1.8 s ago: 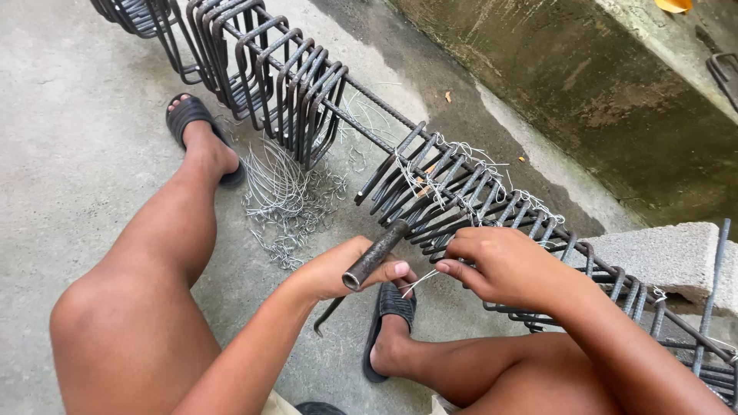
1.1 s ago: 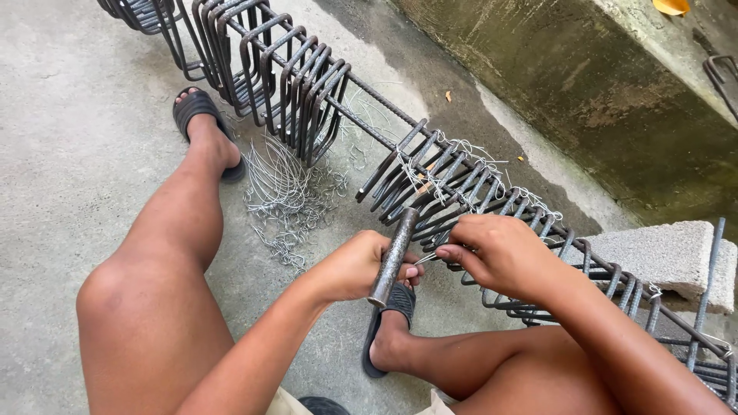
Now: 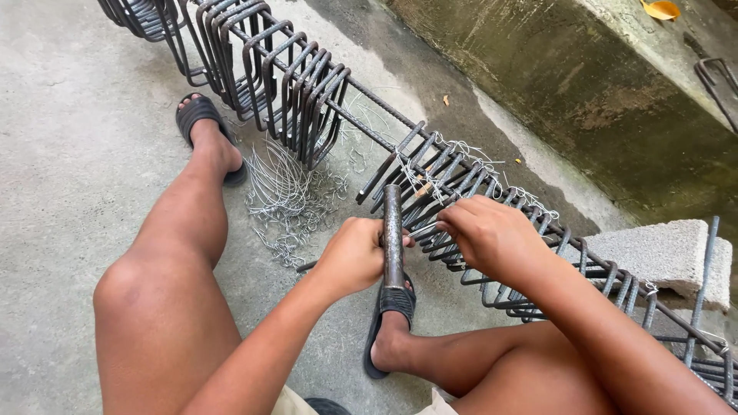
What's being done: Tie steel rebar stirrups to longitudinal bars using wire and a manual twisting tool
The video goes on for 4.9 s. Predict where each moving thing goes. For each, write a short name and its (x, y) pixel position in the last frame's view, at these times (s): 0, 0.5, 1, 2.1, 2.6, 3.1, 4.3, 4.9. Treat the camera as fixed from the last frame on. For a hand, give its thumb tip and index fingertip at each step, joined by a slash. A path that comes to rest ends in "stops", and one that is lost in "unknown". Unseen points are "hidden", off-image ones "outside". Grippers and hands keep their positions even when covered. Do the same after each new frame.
T-handle steel hook twisting tool: (392, 239) (393, 242) (394, 244) (394, 237) (418, 258) (434, 263) (447, 193) (412, 151)
folded piece of silver tie wire: (424, 232) (425, 238) (423, 237) (425, 227) (438, 220) (428, 198) hidden (426, 192)
left hand: (409, 245)/(409, 251) (408, 250)/(409, 254) (388, 255)/(397, 264) (408, 237)/(394, 251) (395, 266)/(413, 254) (425, 267)/(436, 243) (465, 231)/(455, 213) (423, 190)/(424, 185)
right hand: (444, 222)/(448, 221) (446, 233)/(441, 240) (440, 235)/(446, 242) (448, 220)/(447, 219) (460, 213)/(463, 217) (442, 195)/(446, 202) (459, 201)/(463, 217) (443, 199)/(428, 204)

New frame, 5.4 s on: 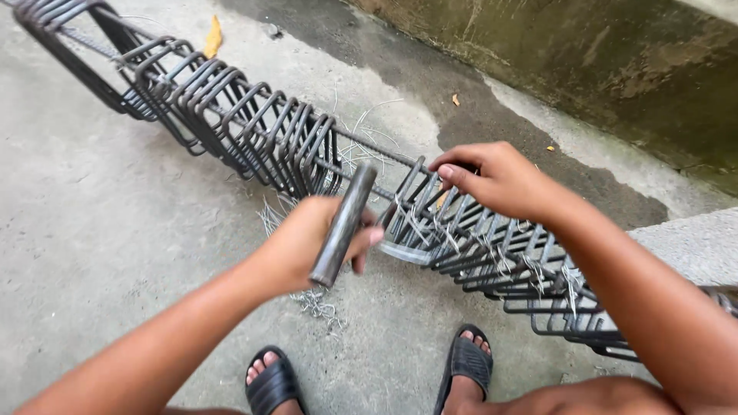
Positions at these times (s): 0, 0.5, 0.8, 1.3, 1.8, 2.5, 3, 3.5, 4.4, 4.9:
T-handle steel hook twisting tool: (344, 225) (375, 259) (378, 314) (395, 318) (412, 287) (418, 303) (407, 307) (408, 304) (401, 302) (412, 303)
folded piece of silver tie wire: (404, 252) (403, 252) (384, 244) (349, 230) (405, 244) (414, 252) (417, 256) (426, 271) (411, 253) (386, 269)
left hand: (375, 241)/(378, 234) (373, 265)/(368, 265) (371, 294)/(371, 289) (341, 228)/(339, 237) (395, 253)/(395, 249) (397, 273)/(411, 259) (392, 269)/(395, 264) (404, 277)/(402, 273) (386, 263)/(395, 262) (369, 260)/(378, 260)
right hand: (442, 168)/(430, 166) (440, 259)/(396, 236) (389, 303)/(371, 287) (401, 333)/(401, 304) (427, 298)/(419, 280) (432, 310)/(429, 305) (417, 318)/(429, 301) (415, 314)/(438, 300) (415, 315)/(427, 291) (428, 316)/(435, 294)

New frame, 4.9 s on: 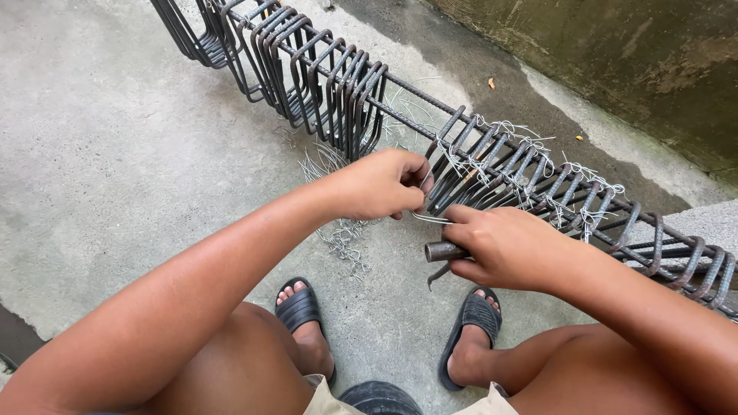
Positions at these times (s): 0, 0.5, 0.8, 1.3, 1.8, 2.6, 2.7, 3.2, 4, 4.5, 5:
T-handle steel hook twisting tool: (444, 252) (445, 249) (448, 248) (438, 254) (447, 244) (479, 253) (481, 260) (501, 282) (555, 267) (530, 190) (509, 186)
folded piece of silver tie wire: (424, 214) (422, 216) (424, 211) (432, 218) (429, 210) (406, 109) (414, 110) (460, 82) (457, 104) (455, 116) (448, 112)
left hand: (412, 199)/(420, 202) (415, 199)/(429, 198) (422, 191)/(433, 185) (432, 181)/(427, 189) (436, 185)/(436, 187) (400, 126)/(390, 127) (409, 110)/(399, 110) (447, 79)/(447, 78) (442, 104)/(428, 109) (433, 104)/(424, 106) (440, 101)/(425, 104)
right hand: (458, 265)/(467, 247) (458, 262)/(468, 245) (458, 261)/(470, 243) (456, 253)/(464, 244) (463, 251)/(471, 232) (492, 265)/(500, 260) (494, 274)/(500, 269) (521, 295)/(525, 290) (580, 295)/(609, 303) (537, 227)/(560, 241) (505, 224)/(525, 233)

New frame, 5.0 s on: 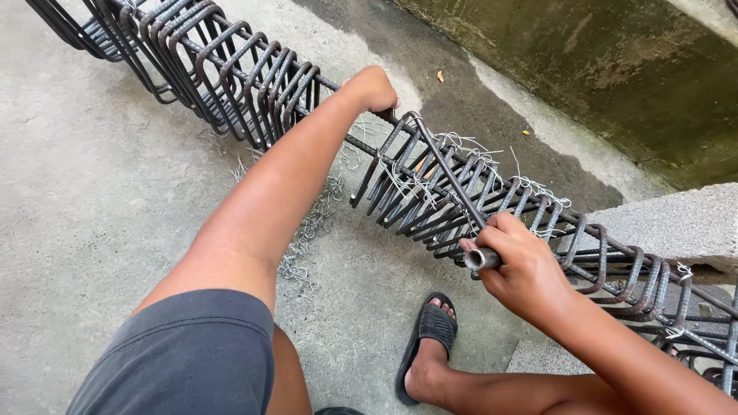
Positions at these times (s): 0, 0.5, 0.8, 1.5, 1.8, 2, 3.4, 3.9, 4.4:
T-handle steel hook twisting tool: (467, 207) (443, 208) (437, 203) (506, 165) (513, 176) (518, 192) (523, 153) (510, 66) (516, 75)
left hand: (395, 103)/(379, 105) (396, 99)/(391, 101) (399, 96)/(391, 100) (399, 98)/(395, 100) (398, 100)/(397, 101) (398, 98)/(397, 99) (399, 98)/(394, 101) (399, 102)/(399, 104) (395, 101)/(399, 104)
right hand: (464, 248)/(484, 257) (429, 253)/(452, 256) (422, 250)/(437, 253) (506, 179)/(520, 161) (515, 196)/(512, 185) (510, 207)/(499, 198) (536, 163)/(552, 151) (539, 38)/(558, 25) (551, 51)/(570, 38)

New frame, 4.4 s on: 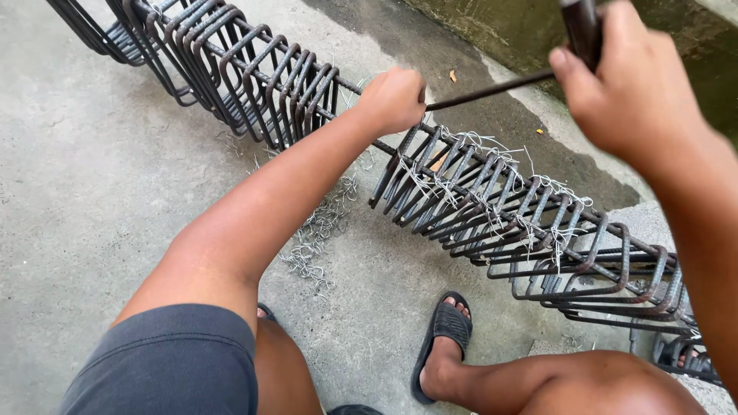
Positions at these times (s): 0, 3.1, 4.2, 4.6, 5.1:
T-handle steel hook twisting tool: (536, 78) hidden (348, 221) (399, 240) (399, 232)
left hand: (408, 104)/(412, 106) (379, 190)/(370, 192) (392, 391)/(385, 378) (404, 374)/(372, 355) (359, 268)/(351, 235)
right hand: (572, 54)/(592, 40) outside (332, 234)/(335, 238) (389, 270)/(392, 265) (383, 268)/(390, 256)

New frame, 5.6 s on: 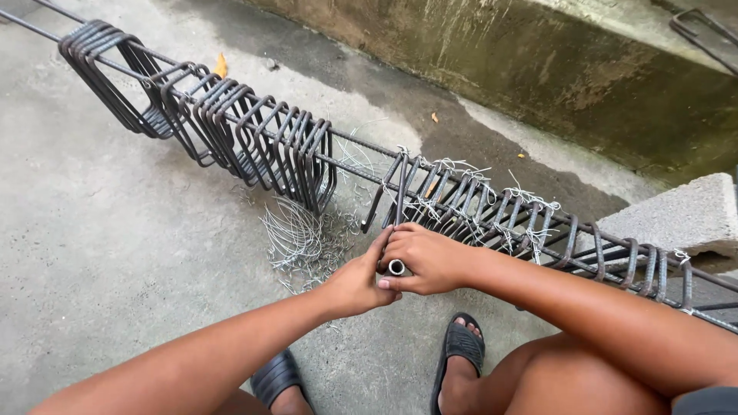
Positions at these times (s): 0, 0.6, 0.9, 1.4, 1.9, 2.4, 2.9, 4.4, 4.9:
T-handle steel hook twisting tool: (398, 236) (391, 244) (394, 241) (415, 239) (406, 236) (386, 231) (371, 214) (352, 177) (353, 186)
left hand: (398, 297)/(388, 229) (405, 288)/(417, 269) (415, 291)/(423, 284) (445, 289)/(444, 284) (432, 279)/(422, 284) (407, 271)/(393, 283) (373, 249)/(378, 227) (342, 200)/(339, 196) (343, 206)/(334, 215)
right hand: (381, 288)/(386, 271) (463, 215)/(451, 225) (475, 213)/(467, 227) (478, 211)/(471, 221) (483, 210)/(477, 221) (471, 213)/(467, 223) (461, 209)/(458, 220) unknown

